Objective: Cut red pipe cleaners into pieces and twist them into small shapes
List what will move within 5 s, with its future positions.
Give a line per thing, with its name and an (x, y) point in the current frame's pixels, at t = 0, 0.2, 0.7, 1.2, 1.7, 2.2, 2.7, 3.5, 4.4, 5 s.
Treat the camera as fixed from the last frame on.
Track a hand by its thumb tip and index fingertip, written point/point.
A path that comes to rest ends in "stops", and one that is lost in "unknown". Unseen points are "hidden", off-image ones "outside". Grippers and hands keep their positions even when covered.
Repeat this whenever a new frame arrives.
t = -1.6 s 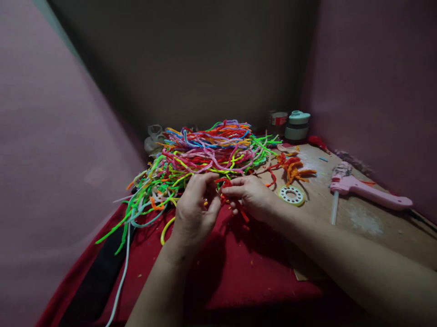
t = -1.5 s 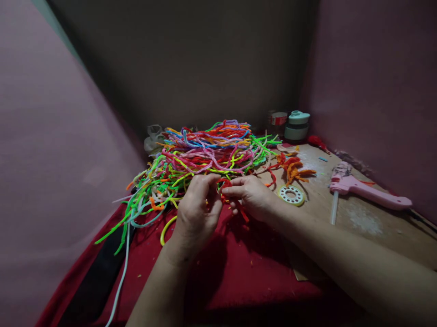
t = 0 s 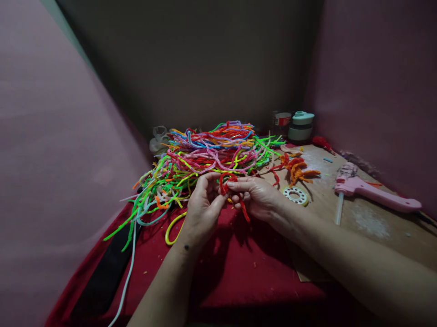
red pipe cleaner piece: (226, 185) (230, 185) (229, 186) (230, 187) (230, 186) (233, 185) (236, 186) (221, 181) stops
left hand: (237, 192)/(229, 178) (234, 198)/(233, 182) (236, 206)/(238, 201) (239, 203)/(238, 196) (235, 190)/(233, 197) (237, 190)/(233, 195) (235, 195)/(235, 197) (228, 186)/(225, 192) (229, 188)/(226, 189) (231, 186)/(228, 182)
right hand: (232, 185)/(234, 185) (234, 184)/(236, 184) (234, 184)/(238, 185) (235, 181)/(237, 184) (231, 184)/(236, 190) (237, 196)/(235, 197) (239, 198)/(238, 199) (230, 184)/(231, 184) (235, 181)/(236, 194) (230, 181)/(235, 195)

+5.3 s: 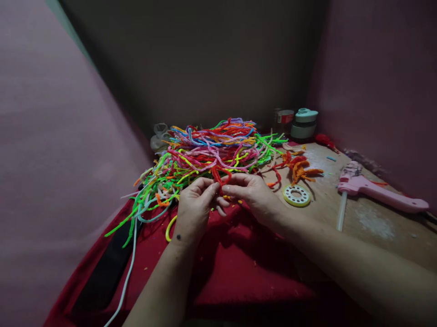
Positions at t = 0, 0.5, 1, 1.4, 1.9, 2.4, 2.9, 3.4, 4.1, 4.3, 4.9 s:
red pipe cleaner piece: (219, 178) (233, 192) (235, 188) (235, 187) (228, 180) (224, 186) (223, 191) (224, 199) (224, 198) (224, 198) (227, 185)
left hand: (230, 183)/(227, 186) (236, 192)/(232, 198) (232, 191)/(226, 198) (223, 183)/(221, 184) (235, 189)/(228, 192) (226, 184)/(224, 187) (228, 193)/(220, 195) (231, 193)/(231, 195) (229, 193)/(229, 196) (230, 193)/(229, 199) (235, 198)/(236, 201)
right hand: (228, 185)/(231, 189) (232, 181)/(236, 184) (235, 175)/(238, 179) (235, 176)/(238, 179) (230, 184)/(230, 185) (225, 194)/(228, 202) (224, 199)/(226, 208) (226, 205)/(232, 214) (222, 207)/(228, 215) (222, 207)/(228, 214) (227, 189)/(232, 199)

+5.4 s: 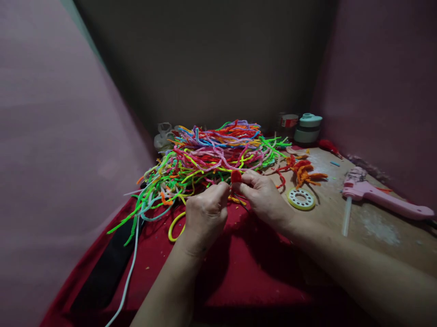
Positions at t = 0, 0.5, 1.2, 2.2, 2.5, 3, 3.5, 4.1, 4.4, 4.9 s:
red pipe cleaner piece: (236, 179) (240, 174) (242, 175) (237, 179) (226, 186) (223, 187) stops
left hand: (232, 191)/(234, 199) (243, 189)/(244, 191) (252, 199)/(249, 203) (234, 185)/(234, 190) (235, 186)/(235, 184) (237, 189)/(237, 194) (239, 189)/(235, 195) (236, 190)/(233, 199) stops
right hand: (238, 182)/(238, 191) (239, 177)/(242, 181) (241, 177)/(245, 184) (237, 187)/(237, 188) (229, 198)/(233, 204) (228, 201)/(234, 208) (238, 198)/(236, 204) (238, 199)/(235, 206) (239, 198)/(236, 205) (234, 200)/(236, 204)

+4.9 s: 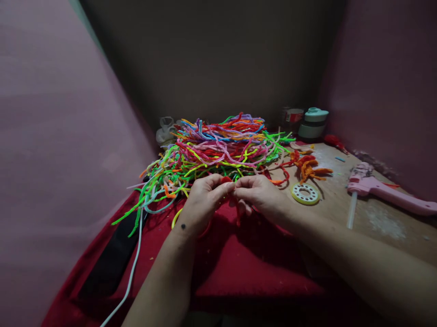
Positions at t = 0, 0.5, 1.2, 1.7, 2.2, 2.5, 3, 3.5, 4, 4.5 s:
red pipe cleaner piece: (228, 183) (234, 180) (230, 183) (233, 183) (231, 182) (230, 182) (231, 190) (233, 194) (230, 198) (230, 188)
left hand: (241, 181)/(236, 192) (238, 187)/(236, 191) (237, 187)/(240, 185) (241, 185)/(243, 185) (242, 185)/(243, 184) (242, 183)/(240, 183) (238, 182)/(237, 187) (239, 182)/(239, 187) (241, 183)/(237, 189) (236, 175)/(240, 177)
right hand: (238, 193)/(239, 197) (240, 185)/(244, 189) (236, 192)/(237, 197) (241, 193)/(241, 197) (241, 196)/(241, 199) (235, 192)/(237, 199) (236, 197)/(240, 204) (240, 196)/(238, 201) (236, 198)/(239, 205) (235, 191)/(241, 204)

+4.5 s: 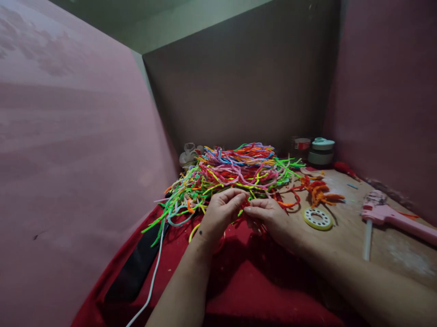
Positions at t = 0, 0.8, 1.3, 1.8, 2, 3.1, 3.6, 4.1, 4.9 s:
left hand: (252, 193)/(255, 196) (256, 196)/(257, 201) (263, 190)/(261, 194) (259, 196)/(255, 200) (257, 192)/(254, 197) (250, 188)/(253, 193) (252, 196)/(249, 199) (255, 195)/(255, 201) (256, 198)/(255, 202)
right hand: (250, 208)/(255, 220) (250, 205)/(250, 217) (254, 200)/(255, 211) (251, 209)/(257, 218) (253, 205)/(258, 213) (250, 206)/(252, 215) (250, 210)/(257, 219) stops

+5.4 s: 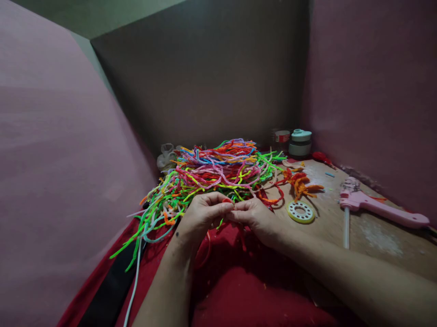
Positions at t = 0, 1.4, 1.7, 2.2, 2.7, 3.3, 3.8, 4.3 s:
red pipe cleaner piece: (228, 203) (232, 207) (236, 197) (243, 192) (244, 193) (247, 190) (242, 190) (239, 190)
left hand: (239, 202)/(236, 205) (239, 198)/(234, 206) (238, 199)/(236, 202) (235, 195)/(232, 202) (245, 202)/(238, 209) (241, 207)/(241, 209) (249, 205)/(244, 205) (248, 205)/(242, 203)
right hand: (231, 214)/(234, 223) (233, 211)/(240, 218) (238, 201)/(245, 208) (242, 192)/(246, 200) (240, 194)/(244, 197) (245, 188)/(251, 194) (241, 195)/(243, 198) (238, 199)/(238, 199)

